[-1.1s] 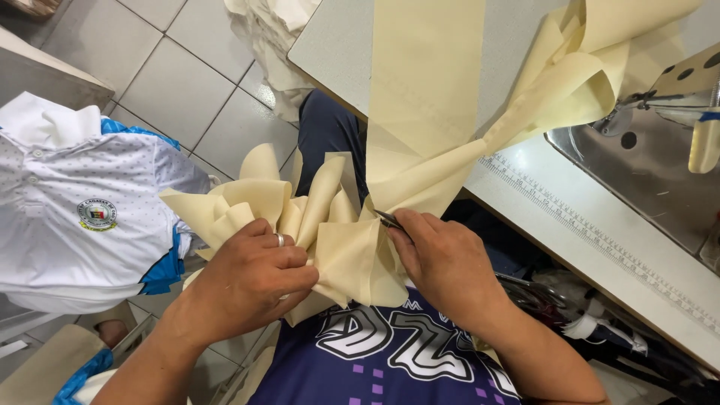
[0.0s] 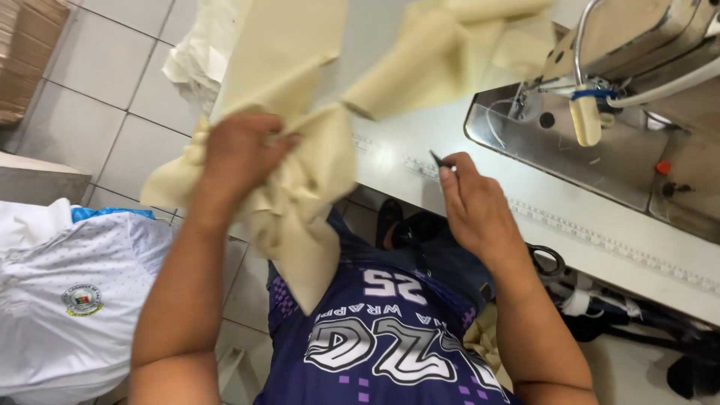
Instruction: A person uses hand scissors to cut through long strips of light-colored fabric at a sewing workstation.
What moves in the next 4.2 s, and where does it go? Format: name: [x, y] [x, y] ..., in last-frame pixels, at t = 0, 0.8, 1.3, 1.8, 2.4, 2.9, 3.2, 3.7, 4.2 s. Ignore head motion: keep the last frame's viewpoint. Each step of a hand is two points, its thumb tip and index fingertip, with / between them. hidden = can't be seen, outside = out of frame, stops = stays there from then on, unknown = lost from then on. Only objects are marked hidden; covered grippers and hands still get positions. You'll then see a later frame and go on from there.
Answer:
bunch of cream fabric strips: [276, 180] [218, 315] [236, 306] [296, 269] [198, 303] [241, 271] [271, 256] [278, 194] [183, 349]
small dark thread snips: [442, 163] [287, 265] [330, 234] [368, 169] [280, 247] [360, 140] [344, 160] [384, 156] [268, 260]
left hand: [299, 139]/[283, 134] [237, 331]/[217, 342] [234, 287]/[253, 269] [348, 210]/[344, 205] [245, 308]/[228, 313] [270, 284]/[260, 279] [291, 261]/[283, 205] [329, 192]/[330, 172] [191, 362]/[190, 348]
right hand: [446, 171]/[443, 168] [293, 276]/[295, 265] [340, 244]/[329, 229] [367, 181]/[371, 168] [288, 260]/[293, 250] [358, 154]/[363, 133] [343, 169]/[347, 167] [393, 173]/[401, 164] [285, 271]/[287, 264]

